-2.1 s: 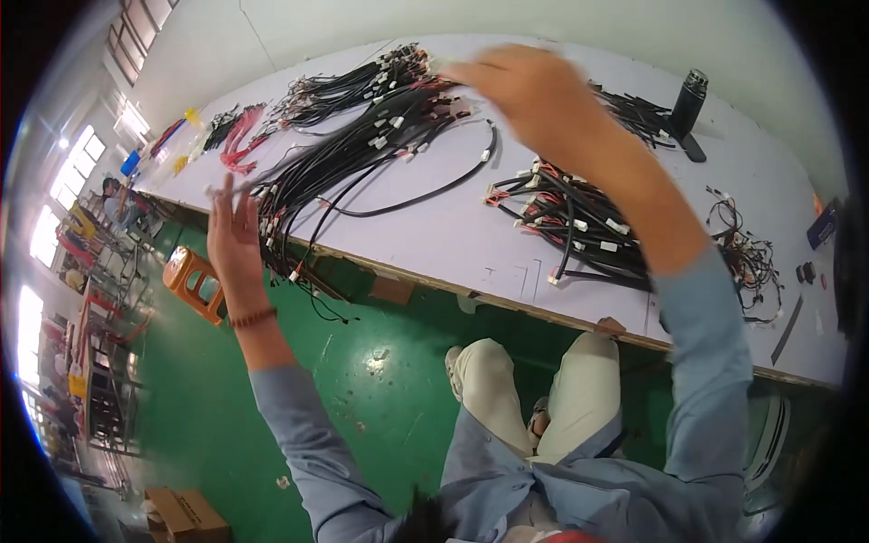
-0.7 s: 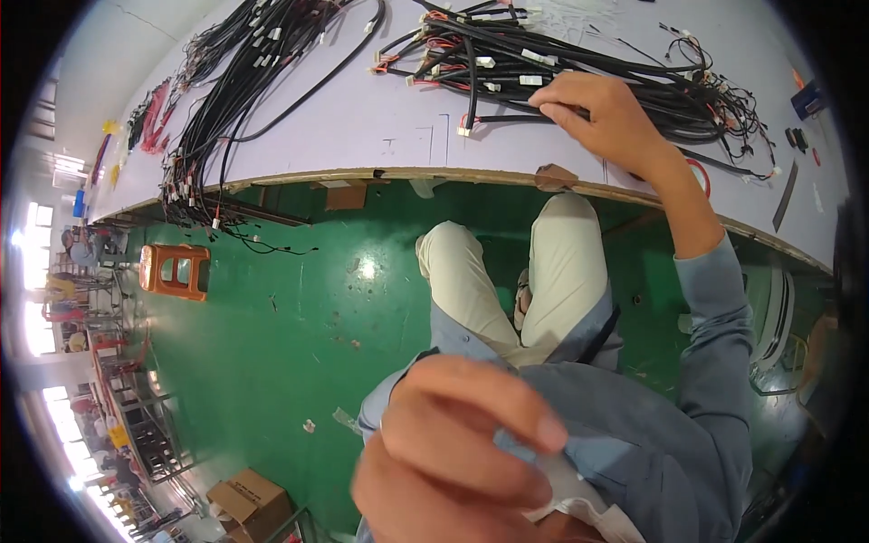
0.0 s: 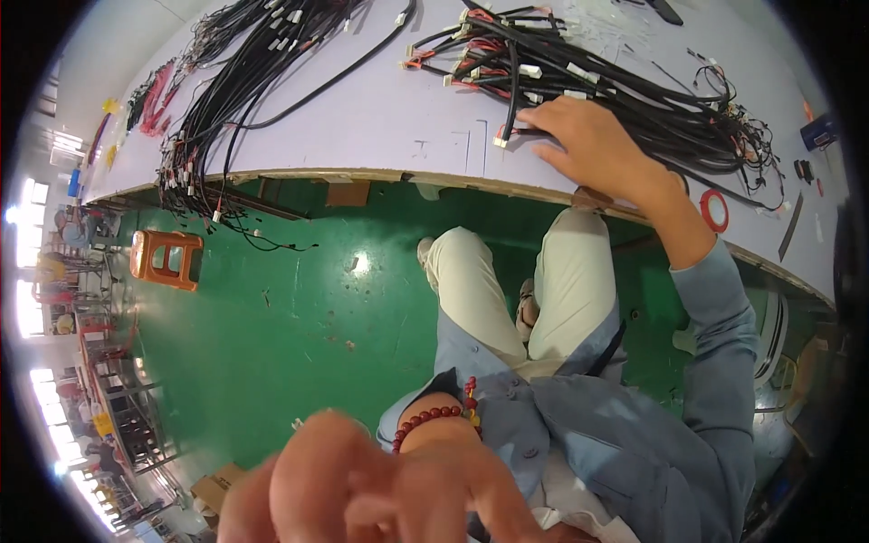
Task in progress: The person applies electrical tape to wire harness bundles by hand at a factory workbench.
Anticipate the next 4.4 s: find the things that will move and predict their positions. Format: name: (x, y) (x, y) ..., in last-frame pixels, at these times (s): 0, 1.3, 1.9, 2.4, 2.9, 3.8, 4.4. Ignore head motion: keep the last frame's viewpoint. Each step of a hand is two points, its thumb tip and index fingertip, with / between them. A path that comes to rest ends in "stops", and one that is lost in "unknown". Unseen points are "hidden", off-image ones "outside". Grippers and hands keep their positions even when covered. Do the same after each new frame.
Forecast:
left hand: outside outside outside outside (373, 290)/(407, 276) (543, 299)/(519, 243) (518, 268)/(503, 251)
right hand: (543, 147)/(530, 118) (560, 175)/(549, 153) (561, 174)/(549, 152) (565, 173)/(549, 151) (565, 175)/(550, 153) (596, 257)/(591, 242) (590, 288)/(589, 276)

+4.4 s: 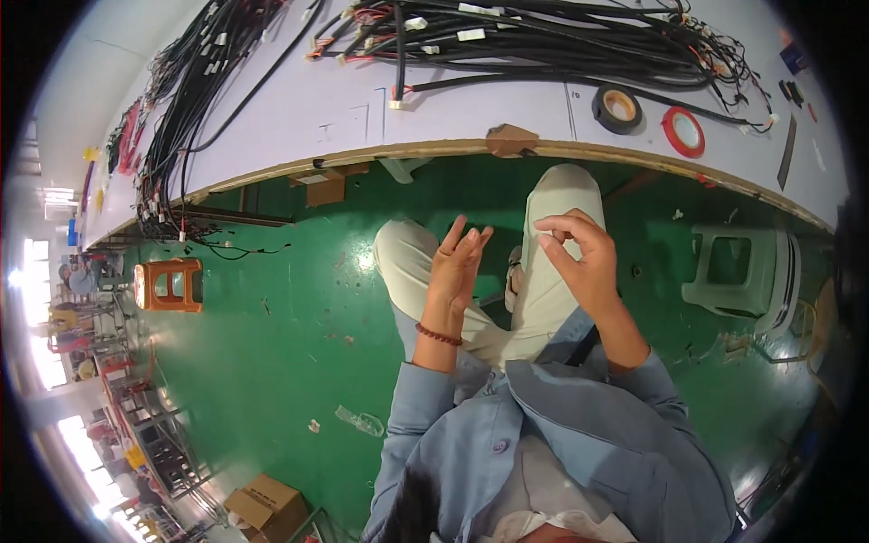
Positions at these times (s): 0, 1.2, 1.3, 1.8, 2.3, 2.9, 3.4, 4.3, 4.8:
black cable harness with white connectors: hidden hidden hidden hidden hidden (437, 113) (504, 130) (468, 291) (489, 298)
left hand: (473, 233)/(463, 219) (624, 499)/(608, 487) outside (634, 507)/outside (439, 237)/(471, 237) (364, 99)/(418, 68) (152, 337)/(164, 329) (323, 277)/(341, 265) (371, 296)/(373, 288)
right hand: (547, 243)/(542, 230) (532, 266)/(526, 257) (537, 265)/(532, 258) (520, 266)/(513, 259) (450, 19)/(447, 7) (505, 133)/(463, 95) unknown

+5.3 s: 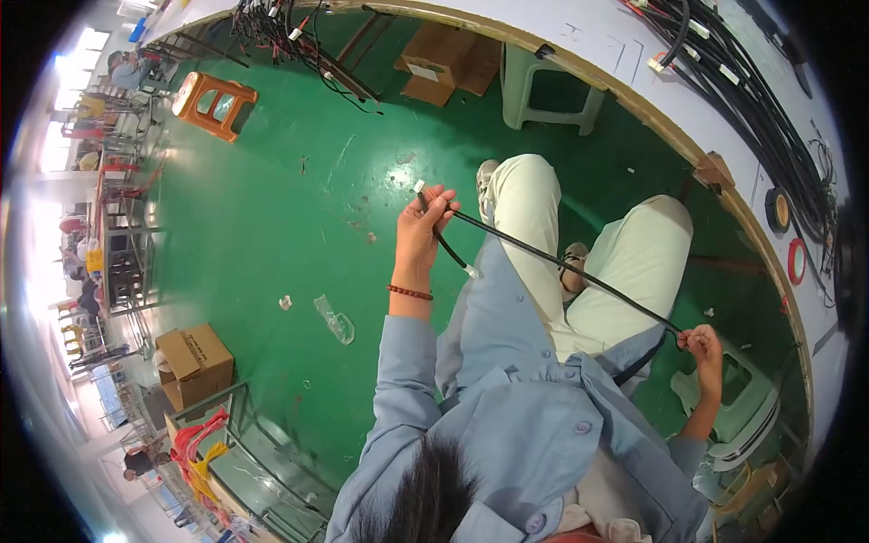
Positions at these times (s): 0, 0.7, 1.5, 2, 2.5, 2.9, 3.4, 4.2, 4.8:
black cable harness with white connectors: (559, 263) (522, 243) (384, 228) (493, 238) (470, 255) (479, 263) (520, 178) (639, 240) (642, 244)
left hand: (440, 197)/(441, 189) (376, 196)/(387, 190) (230, 298)/(229, 284) (435, 190)/(433, 176) (418, 213)/(400, 200) (431, 198)/(426, 193) (481, 180)/(473, 181) (629, 248)/(633, 248) (631, 261)/(640, 251)
right hand: (691, 336)/(692, 337) (687, 300)/(690, 299) (533, 138)/(530, 134) (481, 175)/(466, 157) (448, 183)/(432, 170) (442, 198)/(432, 190) (561, 129)/(538, 99) (656, 231)/(647, 231) (660, 229)/(652, 223)

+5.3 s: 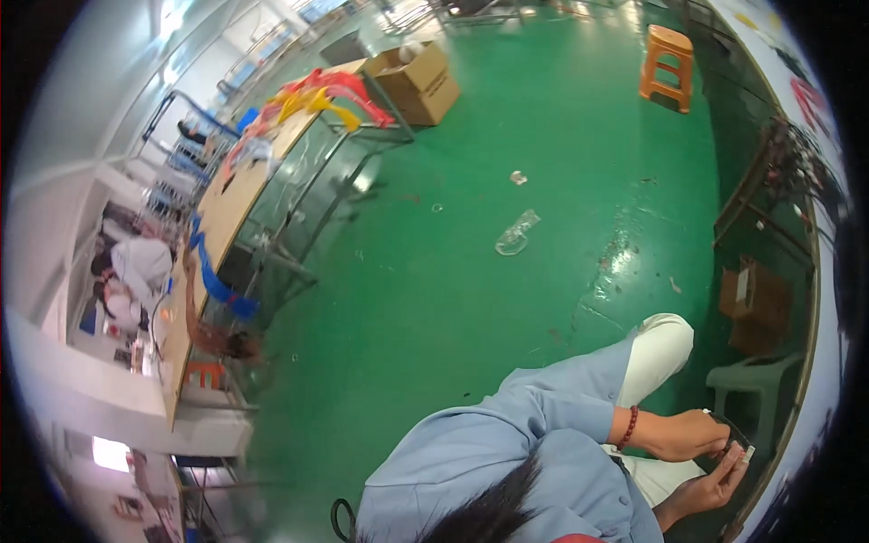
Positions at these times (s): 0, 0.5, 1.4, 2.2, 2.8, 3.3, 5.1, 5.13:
black cable harness with white connectors: (730, 437) (740, 417) (723, 456) (707, 487) (693, 496) (678, 499) (670, 481) (673, 483)
black electrical tape roll: outside outside outside outside (657, 520) (658, 500) (678, 484) (689, 475)
left hand: (719, 448)/(710, 448) (722, 437)/(718, 429) (710, 480)/(705, 477) (708, 485)/(691, 491) (698, 497)/(699, 493) (681, 497)/(695, 489) (666, 477)/(673, 477) (667, 479)/(674, 478)
right hand: (738, 451)/(740, 445) (745, 425)/(752, 419) (728, 480)/(731, 472) unknown

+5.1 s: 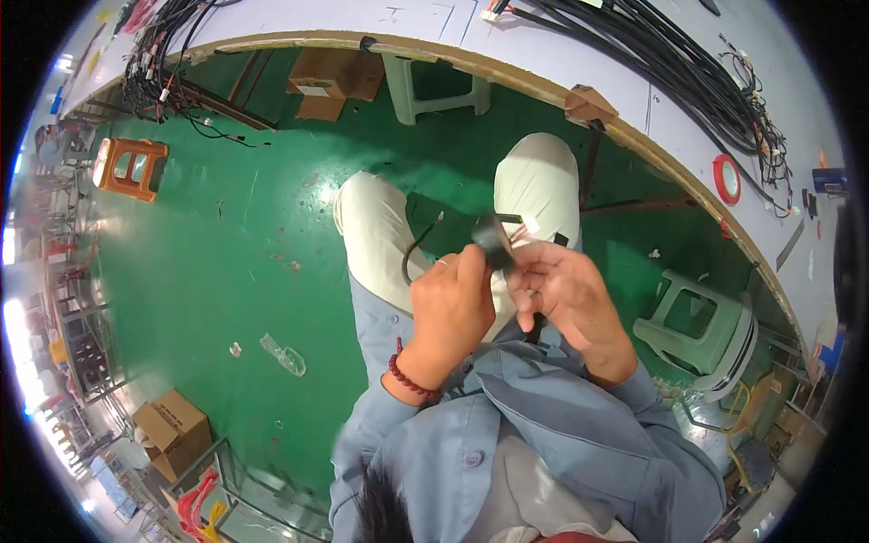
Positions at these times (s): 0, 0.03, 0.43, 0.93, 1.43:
black electrical tape roll: (493, 243) (480, 225) (499, 249) (501, 258) (472, 228)
left hand: (480, 268)/(480, 258) (482, 267)/(481, 258) (488, 271)/(492, 290) (477, 270)/(472, 274) (470, 269)/(476, 261)
right hand: (546, 285)/(515, 259) (545, 287)/(514, 262) (512, 275)/(493, 212) (500, 284)/(493, 217) (560, 264)/(533, 207)

